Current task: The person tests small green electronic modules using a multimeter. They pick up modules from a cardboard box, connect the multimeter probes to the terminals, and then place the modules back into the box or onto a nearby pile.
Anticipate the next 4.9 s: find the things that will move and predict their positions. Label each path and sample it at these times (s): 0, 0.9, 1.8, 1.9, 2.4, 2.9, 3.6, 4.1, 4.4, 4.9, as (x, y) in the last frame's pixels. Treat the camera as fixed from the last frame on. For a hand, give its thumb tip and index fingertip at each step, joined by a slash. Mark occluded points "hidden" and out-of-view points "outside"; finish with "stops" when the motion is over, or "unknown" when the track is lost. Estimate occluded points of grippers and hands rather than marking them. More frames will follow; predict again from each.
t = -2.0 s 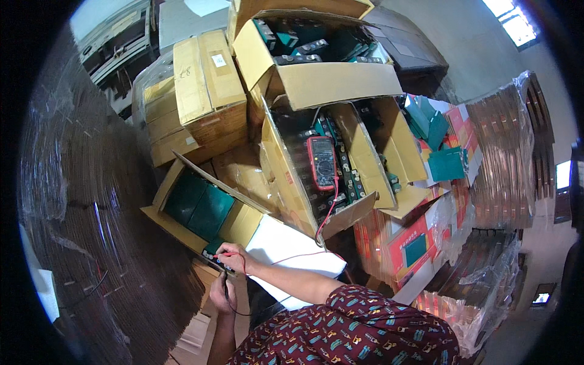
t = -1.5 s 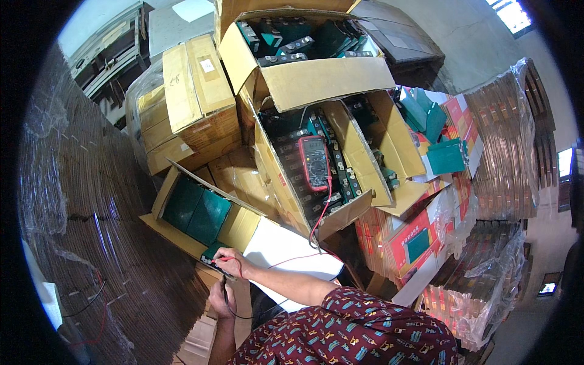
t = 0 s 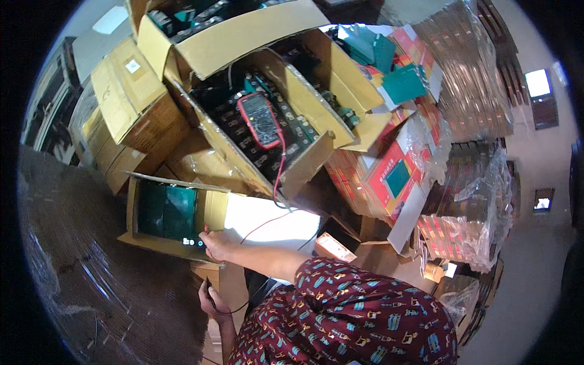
green battery module: (194, 242) (350, 207) (385, 148) (382, 150) (389, 154) stops
red multimeter probe: (207, 232) (394, 230) (391, 164) (389, 169) (387, 175) (256, 216) (214, 230) (206, 237) (204, 250) (208, 256)
black multimeter probe: (208, 287) (198, 268) (289, 230) (288, 231) (283, 236) (214, 273) (208, 237) (220, 253) (218, 258) (219, 262)
left hand: (210, 290)/(205, 282) (195, 283)/(191, 261) (296, 240)/(277, 231) (295, 238)/(276, 229) (286, 243)/(275, 232) (218, 264)/(213, 257) (211, 238)/(208, 229) (211, 242)/(217, 238) (214, 251)/(216, 248) (217, 257)/(220, 253)
right hand: (208, 248)/(207, 238) (371, 228)/(370, 211) (387, 157)/(389, 160) (387, 164)/(390, 164) (388, 172)/(388, 169) (274, 214)/(257, 211) (201, 223)/(200, 222) (215, 248)/(199, 224) (191, 204)/(200, 196) (188, 186)/(196, 189)

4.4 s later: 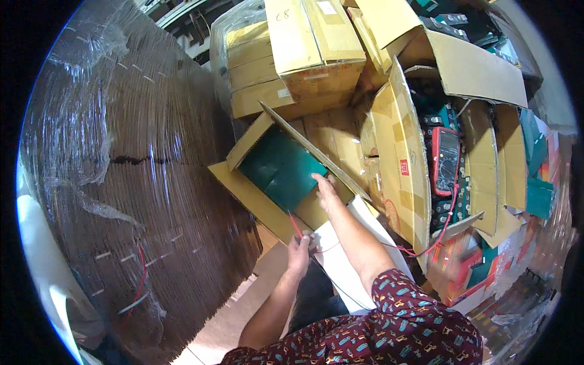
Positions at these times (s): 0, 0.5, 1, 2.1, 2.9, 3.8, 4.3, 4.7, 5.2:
green battery module: (296, 179) (291, 180) (297, 180) (322, 197) stops
green battery module: hidden hidden (311, 165) (326, 180) stops
red multimeter probe: (297, 228) (294, 236) (293, 236) (301, 223) (310, 210) (349, 211) (348, 207) (341, 202) (340, 201)
black multimeter probe: (304, 245) (301, 247) (300, 247) (307, 240) (322, 232) (308, 221) (308, 202) (307, 197) (308, 191)
left hand: (306, 236)/(308, 233) (303, 242)/(307, 239) (302, 240)/(306, 237) (310, 234)/(312, 230) (318, 222)/(326, 217) (313, 238)/(314, 218) (310, 208)/(308, 196) (308, 203)/(308, 192) (311, 200)/(311, 187)
right hand: (310, 176)/(321, 174) (319, 159)/(321, 164) (304, 186)/(321, 171) (330, 210)/(349, 180) (319, 242)/(321, 233) (351, 235)/(349, 215) (347, 216)/(348, 204) (341, 209)/(342, 197) (341, 211)/(339, 198)

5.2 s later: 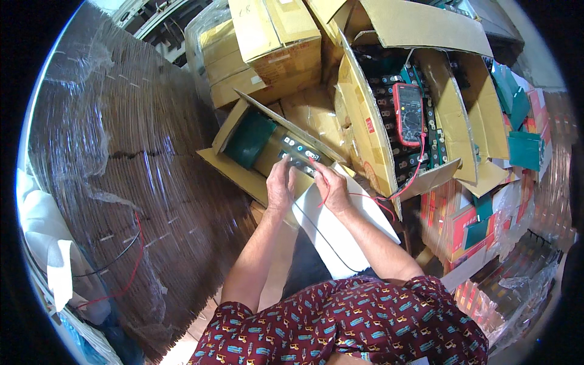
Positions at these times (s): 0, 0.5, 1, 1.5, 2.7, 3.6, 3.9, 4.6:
red multimeter probe: (316, 166) (316, 165) (318, 167) (314, 166) (315, 175) (314, 178) stops
black multimeter probe: (287, 162) (287, 159) (288, 161) (284, 165) (282, 182) stops
left hand: (291, 169)/(289, 157) (292, 166)/(288, 154) (290, 165)/(288, 152) (286, 167)/(284, 155) (286, 184)/(282, 172) stops
right hand: (318, 175)/(315, 163) (318, 172)/(316, 160) (317, 173)/(314, 162) (314, 174)/(314, 161) (319, 183)/(316, 175) (321, 185)/(316, 177) (319, 185)/(315, 176) (315, 186)/(314, 179)

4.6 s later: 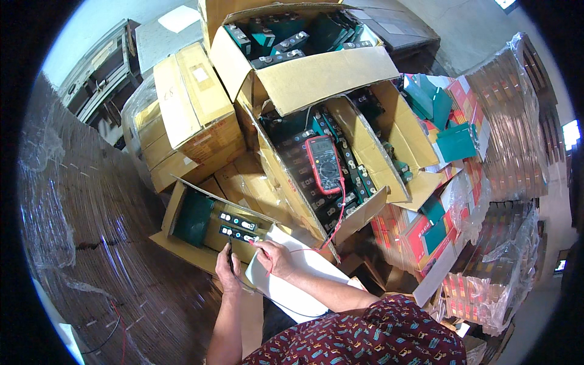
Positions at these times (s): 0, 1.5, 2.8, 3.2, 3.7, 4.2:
green battery module: (238, 235) (238, 233) (449, 280) (451, 267) (451, 257) (450, 255)
red multimeter probe: (256, 245) (228, 286) (224, 273) (226, 277) (254, 281) (289, 284)
black multimeter probe: (229, 253) (227, 279) (218, 265) (219, 268) (246, 272) (283, 275)
left hand: (231, 255)/(227, 244) (222, 279)/(229, 275) (217, 269)/(206, 253) (222, 270)/(215, 259) (232, 269)/(225, 262) (290, 272)/(281, 264)
right hand: (259, 251)/(256, 245) (233, 237)/(229, 221) (435, 283)/(437, 280) (441, 271)/(437, 272) (433, 261)/(431, 262) (425, 259)/(422, 260)

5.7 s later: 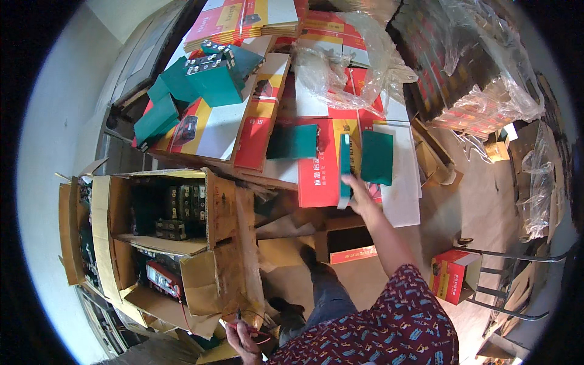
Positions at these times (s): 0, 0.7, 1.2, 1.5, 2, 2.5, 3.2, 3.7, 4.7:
green battery module: (345, 170) (300, 247) (329, 173) (331, 166) (329, 166) (334, 164) stops
red multimeter probe: (245, 330) (269, 268) (272, 287) (283, 274) (296, 251) (315, 226) (338, 203) (336, 200) (354, 200)
black multimeter probe: (239, 318) (267, 274) (270, 293) (280, 275) (294, 255) (321, 231) (313, 224) (322, 204) (332, 199)
left hand: (238, 324)/(244, 324) (275, 264)/(277, 262) (277, 282)/(279, 287) (290, 272)/(291, 274) (301, 250)/(302, 250) (320, 224)/(322, 223) (317, 223)/(302, 205) (324, 214)/(320, 206) (333, 210)/(332, 197)
right hand: (344, 177)/(346, 167) (310, 253)/(304, 240) (335, 178)/(327, 176) (334, 163)/(328, 166) (341, 163)/(326, 153) (321, 234)/(322, 224) (340, 211)/(339, 209) (339, 209)/(338, 206) (349, 205)/(350, 199)

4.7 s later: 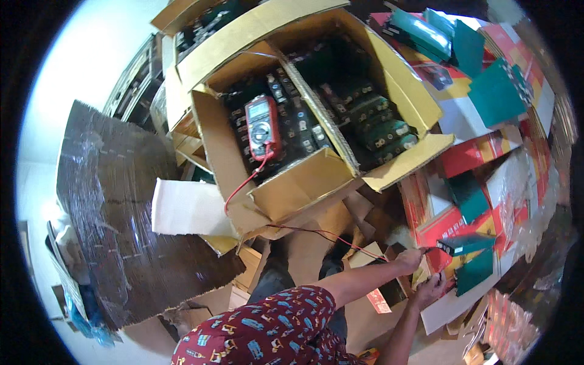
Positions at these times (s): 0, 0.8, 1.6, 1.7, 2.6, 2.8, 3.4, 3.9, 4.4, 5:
red multimeter probe: (441, 274) (441, 267) (443, 265) (443, 265) (442, 265) (437, 265) (296, 260) (218, 237) (238, 226) (230, 210)
black multimeter probe: (426, 250) (426, 248) (427, 248) (427, 249) (427, 248) (425, 253) (292, 243) (212, 223) (230, 217) (211, 226)
white sheet: (191, 208) (191, 208) (191, 208) (191, 208) (191, 208) (191, 208) (191, 208) (247, 238) (248, 248) (248, 248)
left hand: (418, 257)/(426, 248) (419, 255)/(428, 244) (421, 255)/(424, 248) (421, 255)/(424, 248) (422, 254)/(425, 248) (419, 261)/(419, 256) (196, 248)/(196, 246) (259, 256)/(263, 240) (226, 224)/(229, 215) (216, 220)/(212, 212)
right hand: (437, 273)/(438, 269) (436, 269)/(437, 265) (437, 267)/(438, 263) (437, 268)/(438, 264) (437, 268)/(439, 263) (428, 273)/(432, 267) (284, 261)/(285, 263) (209, 240)/(216, 241) (232, 230)/(236, 238) (222, 211)/(231, 211)

